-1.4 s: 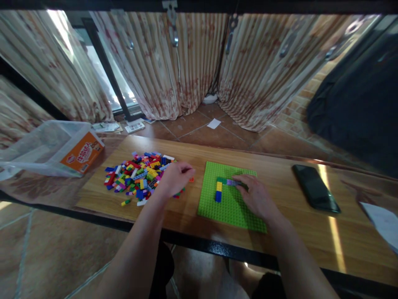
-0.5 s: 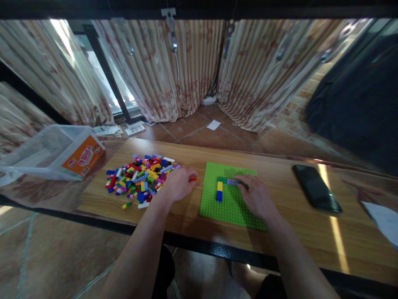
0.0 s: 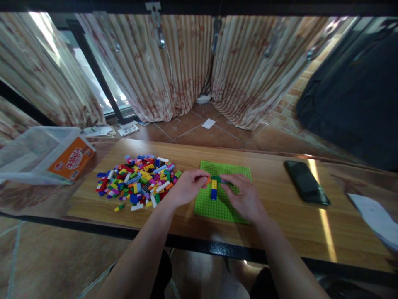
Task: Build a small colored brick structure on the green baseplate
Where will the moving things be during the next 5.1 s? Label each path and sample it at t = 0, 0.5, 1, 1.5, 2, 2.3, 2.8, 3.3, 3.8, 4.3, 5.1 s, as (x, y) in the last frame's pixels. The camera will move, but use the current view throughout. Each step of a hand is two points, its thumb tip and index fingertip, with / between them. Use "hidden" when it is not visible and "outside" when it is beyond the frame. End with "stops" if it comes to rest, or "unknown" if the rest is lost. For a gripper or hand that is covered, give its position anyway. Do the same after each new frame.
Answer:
small orange brick: (206, 179) (219, 186) (213, 187) (190, 190) (185, 188) stops
gray-blue brick: hidden hidden hidden hidden hidden hidden hidden (133, 190) (205, 182) (229, 192) (220, 195)
left hand: (208, 180)/(213, 181) (221, 184)/(225, 183) (209, 178)/(211, 175) (156, 163)/(159, 161) (130, 184)/(145, 177) (137, 187)/(147, 183) (144, 197)/(146, 191) (139, 185)/(140, 187) (204, 187)/(205, 191) (212, 189)/(212, 196) (212, 194)/(214, 195)
right hand: (223, 184)/(218, 178) (216, 189)/(214, 181) (210, 191)/(208, 182) (188, 193)/(186, 186) (186, 190)/(185, 183) (185, 191)/(184, 186) (186, 190)/(184, 187) (196, 186)/(192, 183) (203, 189)/(203, 177) (231, 198)/(226, 188) (223, 201)/(214, 191)

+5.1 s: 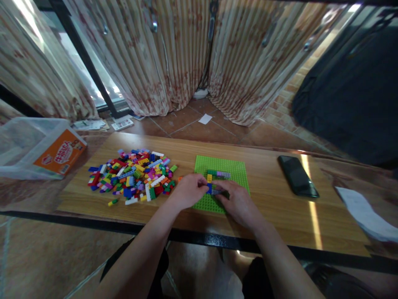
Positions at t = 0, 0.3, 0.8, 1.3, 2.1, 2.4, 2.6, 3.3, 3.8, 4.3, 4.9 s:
right hand: (218, 194)/(209, 185) (217, 194)/(208, 186) (216, 194)/(208, 186) (216, 195)/(210, 186) (225, 188)/(221, 189) (224, 189)/(220, 190) (223, 189)/(220, 190) (223, 190)/(219, 192) (224, 189)/(220, 190) (216, 194)/(213, 192) (217, 192)/(214, 192)

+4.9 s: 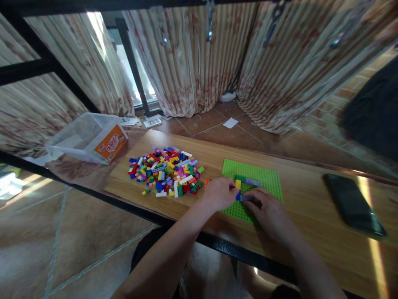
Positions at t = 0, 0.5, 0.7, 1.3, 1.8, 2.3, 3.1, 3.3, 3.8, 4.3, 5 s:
yellow rectangular brick: hidden hidden hidden hidden hidden (242, 183) (267, 201) stops
left hand: (237, 190)/(236, 192) (235, 188)/(235, 191) (229, 179)/(231, 182) (170, 158)/(176, 155) (170, 162)/(174, 161) (232, 184)/(236, 184) (242, 195)/(250, 192) (245, 198)/(251, 196) (248, 200)/(252, 199) (250, 207)/(254, 200) (252, 207)/(252, 203)
right hand: (245, 201)/(241, 201) (245, 202)/(241, 201) (245, 201)/(241, 200) (243, 201)/(240, 200) (242, 200)/(238, 199) (259, 188)/(253, 185) (261, 202)/(256, 200) (261, 202)/(255, 200) (259, 203)/(254, 201) stops

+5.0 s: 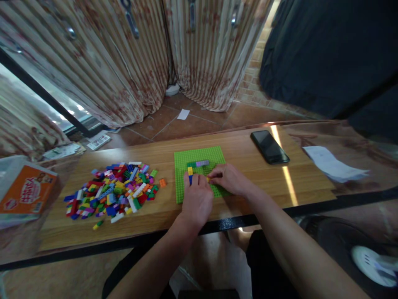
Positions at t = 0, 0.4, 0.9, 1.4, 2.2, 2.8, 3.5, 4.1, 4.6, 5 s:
left hand: (205, 187)/(206, 183) (204, 181)/(205, 183) (201, 183)/(205, 172) (185, 174)/(187, 164) (195, 178)/(192, 169) (208, 180)/(209, 185) (207, 182)/(210, 183) (208, 182)/(211, 184) stops
right hand: (210, 181)/(207, 181) (210, 181)/(207, 180) (214, 177)/(208, 174) (214, 177)/(210, 172) stops

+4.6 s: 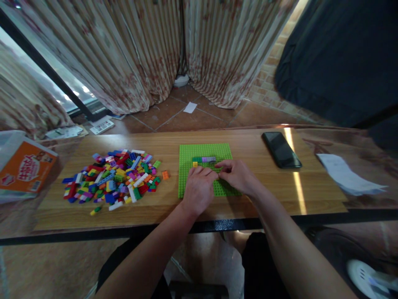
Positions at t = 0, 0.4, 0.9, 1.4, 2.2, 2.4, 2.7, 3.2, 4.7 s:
left hand: (213, 179)/(217, 181) (213, 181)/(217, 183) (213, 179)/(217, 180) (211, 179)/(217, 178) (210, 179)/(216, 178) (210, 180)/(217, 176) (197, 174)/(207, 163) (190, 167)/(195, 160) (120, 156)/(124, 153)
right hand: (218, 175)/(213, 168) (220, 174)/(213, 168) (219, 176)/(214, 170) (220, 178)/(214, 171) (220, 178)/(214, 169) (219, 178)/(215, 170) (219, 169)/(217, 165) (210, 180)/(205, 178) (207, 180)/(205, 180)

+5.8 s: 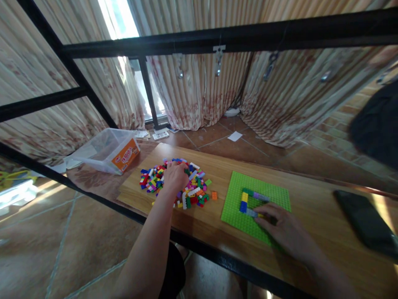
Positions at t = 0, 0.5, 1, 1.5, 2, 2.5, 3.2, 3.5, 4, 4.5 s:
dark green brick: (187, 171) (188, 173) (187, 171) (244, 183) (286, 200) (271, 201) (267, 204) stops
left hand: (182, 174)/(187, 170) (185, 175)/(187, 172) (186, 174)/(186, 173) (243, 186)/(241, 181) (267, 196)/(265, 195) (258, 209)/(262, 205) (259, 210)/(267, 204) (261, 210)/(267, 203) (265, 215)/(270, 210) (266, 215)/(269, 211)
right hand: (256, 217)/(252, 214) (257, 216)/(251, 213) (258, 216)/(253, 213) (274, 203)/(270, 198) (284, 201)/(280, 200) (267, 202)/(271, 199) (272, 206)/(269, 202) (271, 205)/(269, 201) stops

